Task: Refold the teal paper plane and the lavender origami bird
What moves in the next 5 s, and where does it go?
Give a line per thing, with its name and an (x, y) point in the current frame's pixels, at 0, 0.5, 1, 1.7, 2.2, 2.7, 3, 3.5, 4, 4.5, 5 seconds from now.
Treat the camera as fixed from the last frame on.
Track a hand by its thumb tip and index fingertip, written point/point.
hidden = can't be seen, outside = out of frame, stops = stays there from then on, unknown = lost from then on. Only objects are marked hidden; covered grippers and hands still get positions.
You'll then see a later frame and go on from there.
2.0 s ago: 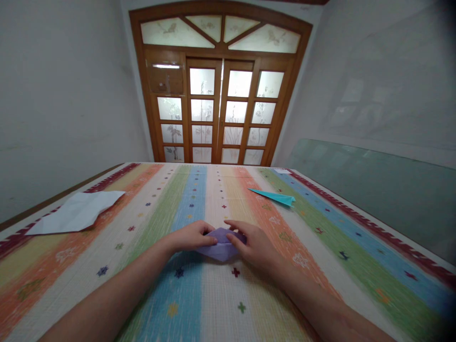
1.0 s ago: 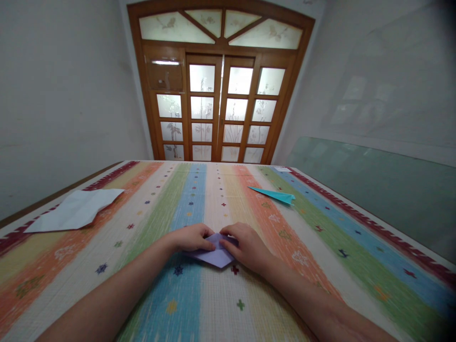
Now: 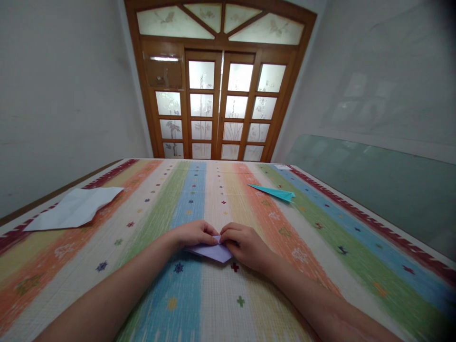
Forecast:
lavender origami bird: (216, 249) (217, 250) (218, 246) (221, 219) (225, 224) (224, 226) (229, 232) (229, 237) (230, 236) (229, 232) (222, 221)
left hand: (218, 245)/(221, 247) (218, 246)/(220, 247) (220, 236)/(213, 244) (220, 221)/(215, 219) (225, 226)/(223, 222) (217, 214)/(210, 198) (222, 229)/(230, 221) (222, 235)/(230, 235) (222, 239)/(228, 238) (222, 231)/(225, 230) (219, 217)/(216, 217)
right hand: (228, 242)/(220, 245) (225, 237)/(227, 244) (230, 227)/(227, 222) (220, 235)/(221, 227) (223, 232)/(220, 231) (225, 235)/(228, 243) (228, 237)/(230, 243) (227, 243)/(230, 250) (226, 243)/(231, 250) (233, 240)/(227, 235) (231, 222)/(231, 208)

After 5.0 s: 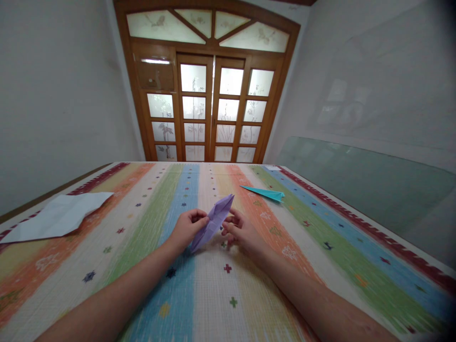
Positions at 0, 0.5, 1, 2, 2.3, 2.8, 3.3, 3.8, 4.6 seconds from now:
lavender origami bird: (214, 222) (216, 229) (216, 225) (223, 224) (226, 221) (225, 223) (226, 230) stops
left hand: (211, 219)/(208, 219) (215, 221)/(211, 228) (213, 221)/(210, 225) (215, 230)/(218, 229) (216, 227)/(221, 227) (217, 226)/(220, 225) (216, 230)/(219, 229) stops
right hand: (223, 223)/(223, 209) (218, 227)/(218, 232) (217, 227)/(219, 236) (218, 230)/(217, 225) (220, 228)/(218, 220) (222, 230)/(216, 219) (218, 245)/(214, 218) (220, 238)/(215, 217) (219, 234)/(215, 218)

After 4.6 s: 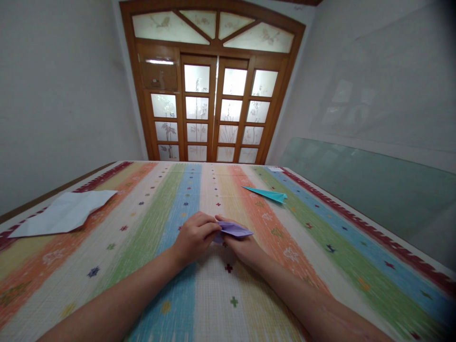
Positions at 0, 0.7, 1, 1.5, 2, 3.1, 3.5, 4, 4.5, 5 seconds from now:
lavender origami bird: (230, 230) (220, 219) (218, 223) (218, 227) (215, 227) (217, 230) (220, 229) (219, 230) (220, 230) (216, 227)
left hand: (218, 231)/(223, 229) (214, 219)/(216, 218) (219, 222)/(219, 218) (222, 224)/(220, 219) (221, 225)/(217, 218) (215, 222)/(217, 217) (219, 224)/(220, 223) (217, 222)/(211, 217) (220, 228)/(222, 227) (219, 221)/(218, 221)
right hand: (221, 234)/(217, 218) (222, 231)/(220, 223) (222, 228)/(224, 226) (220, 229)/(223, 231) (219, 229)/(218, 228) (225, 226)/(221, 218) (224, 225)/(222, 223) (222, 227)/(225, 219) (221, 230)/(226, 230) (219, 233)/(216, 228)

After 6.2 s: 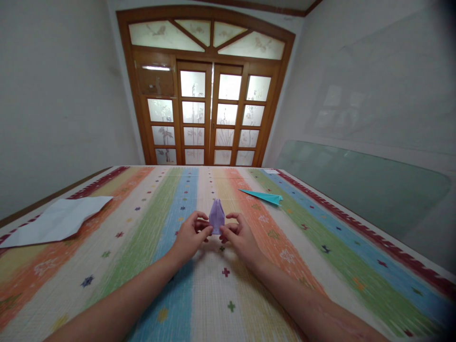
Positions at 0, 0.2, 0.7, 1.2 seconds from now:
right hand: (221, 227)/(223, 219) (220, 228)/(220, 220) (219, 229)/(218, 231) (218, 232)/(213, 229)

